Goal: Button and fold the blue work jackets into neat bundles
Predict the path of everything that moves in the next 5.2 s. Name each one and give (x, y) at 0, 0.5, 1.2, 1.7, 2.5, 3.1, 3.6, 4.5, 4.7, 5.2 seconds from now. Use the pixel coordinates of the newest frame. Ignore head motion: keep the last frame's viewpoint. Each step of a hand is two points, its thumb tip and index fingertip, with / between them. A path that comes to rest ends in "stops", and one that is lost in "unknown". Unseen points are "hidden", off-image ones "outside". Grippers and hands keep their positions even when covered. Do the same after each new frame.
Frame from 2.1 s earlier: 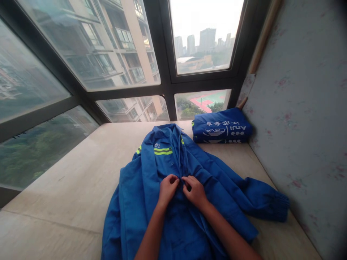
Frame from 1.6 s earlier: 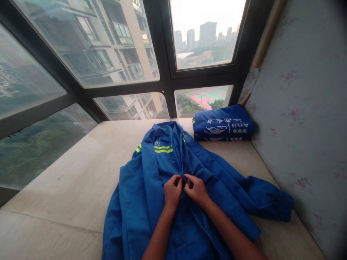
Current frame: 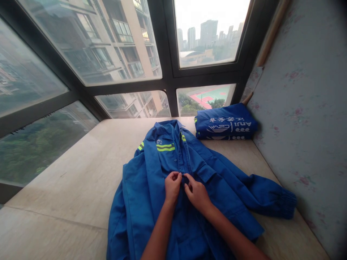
blue work jacket with yellow stripes: (183, 195) (184, 194) (185, 195) (182, 193) (180, 189) (181, 188) (183, 189) (180, 190) stops
left hand: (182, 173)/(181, 175) (181, 173)/(181, 175) (185, 179)/(185, 176) (176, 161)/(176, 158) (174, 158)/(174, 159) (178, 155)/(178, 155) (179, 158)/(181, 158) (179, 153)/(179, 157) (179, 153)/(178, 156) (177, 154)/(175, 157)
right hand: (187, 185)/(184, 175) (183, 175)/(182, 175) (186, 174)/(186, 177) (181, 160)/(181, 155) (181, 161)/(178, 157) (183, 158)/(179, 157) (183, 158)/(180, 156) (179, 162)/(177, 155) stops

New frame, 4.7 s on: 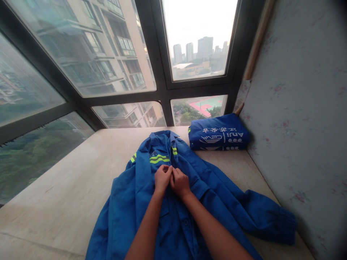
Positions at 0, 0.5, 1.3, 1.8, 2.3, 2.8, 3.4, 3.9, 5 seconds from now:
blue work jacket with yellow stripes: (171, 207) (171, 207) (173, 208) (173, 209) (172, 201) (175, 200) (175, 196) stops
left hand: (172, 166)/(170, 169) (170, 167)/(168, 169) (169, 171)/(168, 170) (171, 175)/(171, 170) (170, 158)/(168, 156) (172, 156)/(170, 155) (170, 153)/(169, 154) stops
right hand: (172, 175)/(170, 168) (173, 174)/(169, 170) (173, 170)/(171, 172) (175, 172)/(173, 173) (168, 160)/(169, 158) (171, 159)/(172, 157) (173, 160)/(171, 154) stops

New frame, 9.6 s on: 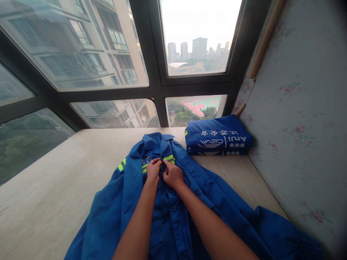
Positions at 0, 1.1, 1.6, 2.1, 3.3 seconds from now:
blue work jacket with yellow stripes: (166, 209) (166, 208) (165, 209) (165, 210) (154, 211)
left hand: (162, 162)/(161, 159) (162, 161)/(163, 161) (162, 162)/(163, 162) (163, 162)/(162, 163) (88, 187)/(93, 179)
right hand: (166, 172)/(163, 160) (165, 171)/(164, 161) (163, 169)/(163, 165) (164, 168)/(165, 166) (174, 153)/(174, 148)

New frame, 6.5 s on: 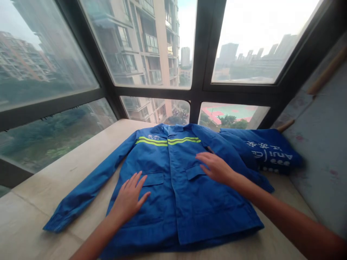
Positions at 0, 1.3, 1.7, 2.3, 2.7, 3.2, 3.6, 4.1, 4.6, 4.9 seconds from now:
blue work jacket with yellow stripes: (173, 179) (178, 192) (177, 197) (172, 193) (172, 193) (167, 195) (169, 216) (167, 206) (164, 196) (164, 193)
right hand: (199, 166)/(195, 161) (286, 234)/(265, 213) (265, 240)/(251, 216) (206, 236)/(199, 214) (256, 197)/(258, 184) (257, 199)/(252, 189) (323, 143)/(317, 132) (266, 24)/(262, 32) outside (226, 199)/(219, 197)

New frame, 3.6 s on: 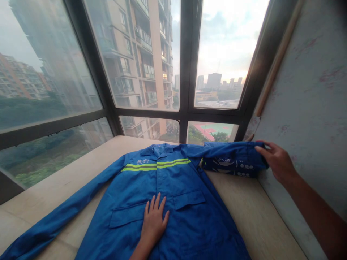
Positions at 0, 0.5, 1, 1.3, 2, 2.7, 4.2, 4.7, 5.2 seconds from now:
blue work jacket with yellow stripes: (159, 201) (158, 200) (156, 201) (157, 204) (149, 200) stops
left hand: (166, 211)/(166, 197) (166, 211)/(166, 197) (159, 212)/(163, 198) (161, 211)/(166, 203) (150, 220)/(146, 210) (152, 220)/(147, 211) (143, 209)/(141, 205) (137, 214)/(136, 212) (149, 222)/(145, 223)
right hand: (255, 147)/(255, 141) (209, 86)/(211, 87) outside/(147, 258) (205, 196)/(201, 196) (211, 206)/(210, 207) (206, 204)/(205, 205) (198, 170)/(198, 173) (196, 162)/(192, 166) (207, 176)/(203, 170)

